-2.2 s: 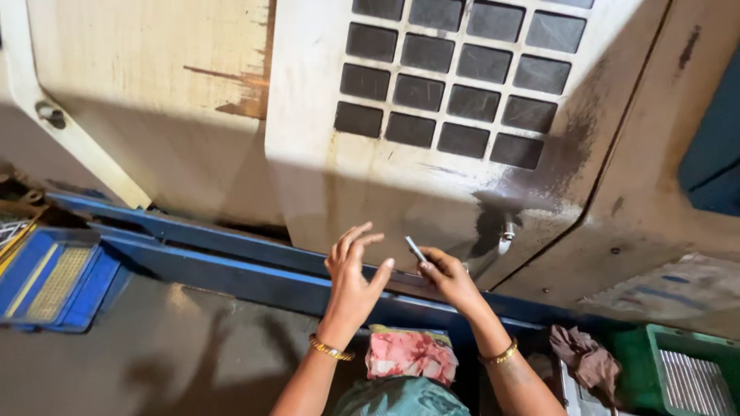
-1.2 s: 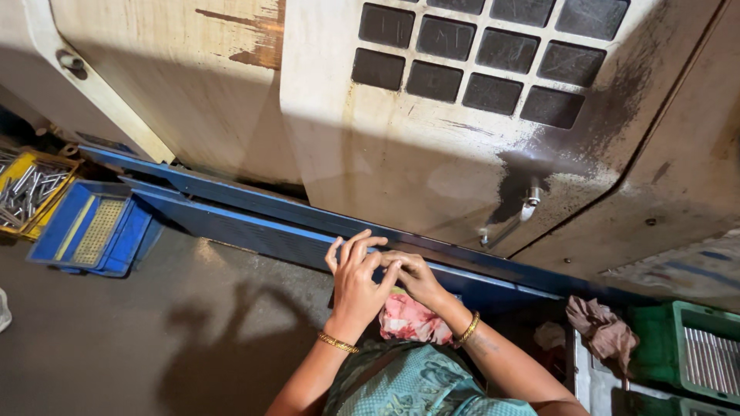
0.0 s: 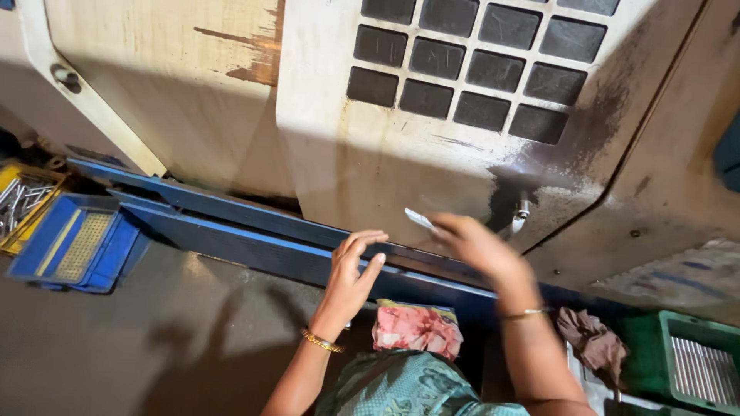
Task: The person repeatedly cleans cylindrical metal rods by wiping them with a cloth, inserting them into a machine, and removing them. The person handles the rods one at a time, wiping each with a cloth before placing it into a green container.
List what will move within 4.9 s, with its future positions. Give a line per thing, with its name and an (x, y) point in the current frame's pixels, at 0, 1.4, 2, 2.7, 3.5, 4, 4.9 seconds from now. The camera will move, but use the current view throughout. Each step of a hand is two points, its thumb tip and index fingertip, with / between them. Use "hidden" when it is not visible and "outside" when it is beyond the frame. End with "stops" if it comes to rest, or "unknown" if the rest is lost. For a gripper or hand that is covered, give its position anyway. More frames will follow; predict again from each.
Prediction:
shiny steel rod: (427, 224) (434, 288) (548, 342) (572, 343) (575, 366) (543, 332) (476, 262)
dusty pink wiping cloth: (591, 341) (591, 341) (591, 341) (574, 333) (632, 319) (582, 335) (588, 327)
left hand: (381, 258)/(381, 238) (428, 278)/(427, 272) (511, 345)/(520, 330) (565, 347)/(549, 307) (640, 317)/(633, 312) (568, 356)/(574, 333) (441, 249)/(454, 253)
right hand: (463, 243)/(458, 235) (442, 287)/(425, 286) (533, 342)/(530, 332) (548, 327)/(552, 323) (559, 356)/(567, 362) (539, 369)/(546, 375) (474, 275)/(471, 269)

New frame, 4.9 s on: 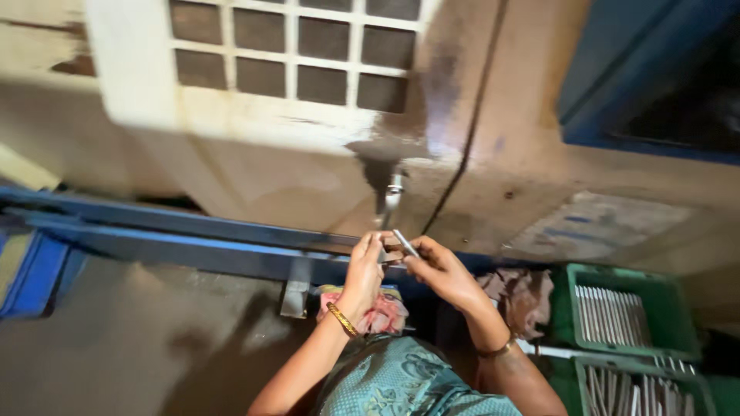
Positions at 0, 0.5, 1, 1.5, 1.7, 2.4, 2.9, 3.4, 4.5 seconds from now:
shiny steel rod: (408, 246) (359, 255) (366, 260) (372, 253) (381, 238) (368, 246) (374, 256) (427, 259) (519, 348)
small metal gauge: (386, 252) (351, 253) (360, 255) (361, 241) (355, 238) (359, 243) (360, 238) (411, 255) hidden
left hand: (377, 237)/(391, 239) (338, 222)/(351, 240) (355, 226)/(364, 246) (346, 213)/(357, 230) (344, 210)/(352, 226) (350, 211)/(360, 232) (345, 209)/(355, 226) (414, 252)/(416, 254) (492, 326)/(492, 320)
right hand: (406, 261)/(405, 255) (367, 261)/(364, 260) (374, 261)/(382, 275) (380, 258)/(376, 260) (381, 250)/(379, 238) (370, 256)/(370, 241) (382, 266)/(378, 255) (416, 273)/(427, 264) (510, 341)/(515, 340)

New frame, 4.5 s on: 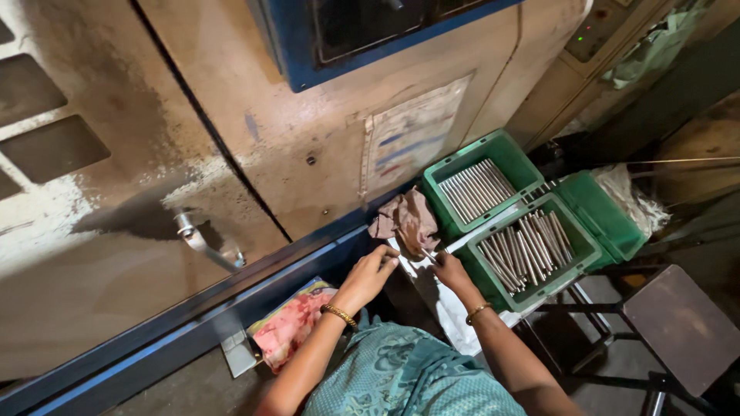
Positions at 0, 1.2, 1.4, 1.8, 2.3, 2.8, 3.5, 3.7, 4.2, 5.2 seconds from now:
shiny steel rod: (431, 258) (475, 184) (472, 187) hidden hidden hidden hidden hidden hidden hidden
dusty pink wiping cloth: (406, 220) (406, 220) (406, 220) (406, 220) (395, 230) (380, 221) (298, 232) (330, 239) (318, 213) (459, 238)
left hand: (396, 261)/(395, 255) (459, 255)/(457, 215) (455, 261)/(453, 220) (451, 258)/(452, 219) (401, 234)/(389, 221) (395, 241)/(390, 220) (315, 209)/(315, 193) (348, 222)/(339, 193) (321, 196)/(336, 187) (445, 206)/(454, 216)
right hand: (422, 258)/(426, 254) (467, 184)/(466, 168) (466, 184)/(465, 172) (465, 198)/(461, 189) (432, 191)/(438, 168) (394, 180)/(389, 189) (331, 263)/(321, 211) (342, 233)/(341, 174) (357, 216)/(366, 168) (525, 265)/(528, 266)

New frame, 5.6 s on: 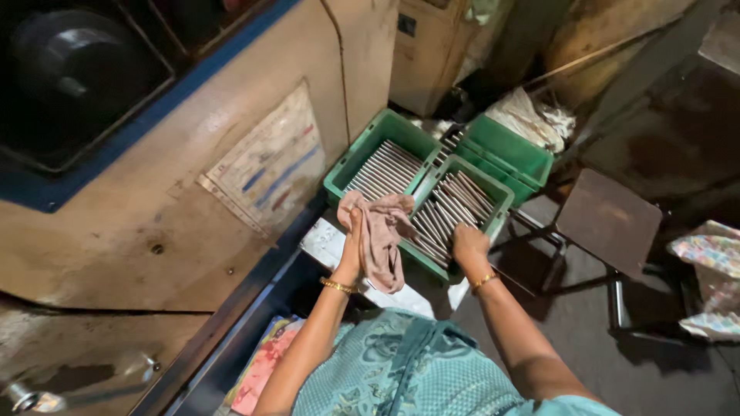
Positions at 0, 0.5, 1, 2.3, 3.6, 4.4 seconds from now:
dull steel rod: hidden hidden (401, 195) outside (115, 410) (245, 264)
dusty pink wiping cloth: (378, 236) (325, 245) (273, 298) outside outside outside
left hand: (353, 209)/(381, 209) (293, 217)/(323, 208) (247, 257)/(271, 250) outside (148, 402)/(166, 391) (228, 358)/(234, 354)
right hand: (455, 233)/(459, 229) (452, 226)/(460, 225) (411, 206)/(407, 202) outside/(153, 408) outside (253, 229)/(241, 244)

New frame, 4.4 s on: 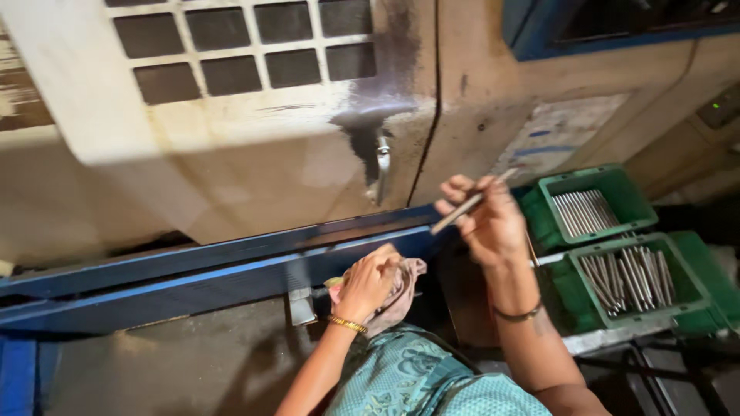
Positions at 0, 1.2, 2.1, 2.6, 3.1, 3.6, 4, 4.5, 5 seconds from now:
dull steel rod: (472, 202) hidden (406, 237) (405, 232) (381, 230) (356, 272) (360, 256) (371, 259) (365, 250)
dusty pink wiping cloth: (393, 296) (457, 268) (483, 220) stops
left hand: (400, 256)/(396, 258) (436, 273)/(427, 275) (403, 248)/(391, 256) (400, 264)/(380, 260) (367, 277)/(360, 247) (361, 284)/(359, 265) (355, 303)/(363, 301) (354, 273)/(351, 260) (358, 252)/(354, 247)
right hand: (499, 183)/(481, 187) (442, 282)/(435, 252) (447, 229)/(456, 220) (395, 242)/(394, 240) (381, 225)/(372, 234) (355, 237)/(347, 257) (359, 252)/(357, 268) (365, 271)/(365, 260) (374, 249)/(375, 239)

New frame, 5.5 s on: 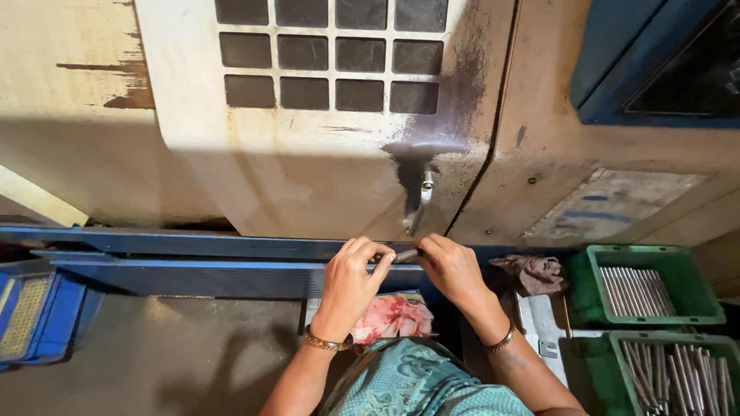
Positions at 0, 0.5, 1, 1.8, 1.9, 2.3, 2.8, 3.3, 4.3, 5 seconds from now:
dull steel rod: (401, 257) (400, 250) (389, 242) (413, 240) (418, 246) (431, 226) (425, 235) (478, 162) (469, 138) (473, 134)
left hand: (391, 257)/(388, 256) (388, 254)/(383, 251) (373, 242)/(369, 242) (391, 245)/(392, 243) (392, 245)/(390, 245) (415, 266)/(413, 245) (403, 246)/(411, 243) (406, 177)/(409, 154) (408, 196)/(425, 163) (424, 197)/(436, 169)
right hand: (418, 259)/(417, 247) (418, 256)/(416, 247) (404, 251)/(416, 244) (403, 258)/(408, 246) (402, 257)/(404, 249) (424, 221)/(421, 223) (431, 213)/(422, 231) (450, 164)/(455, 138) (449, 135)/(457, 110) (455, 131)/(461, 109)

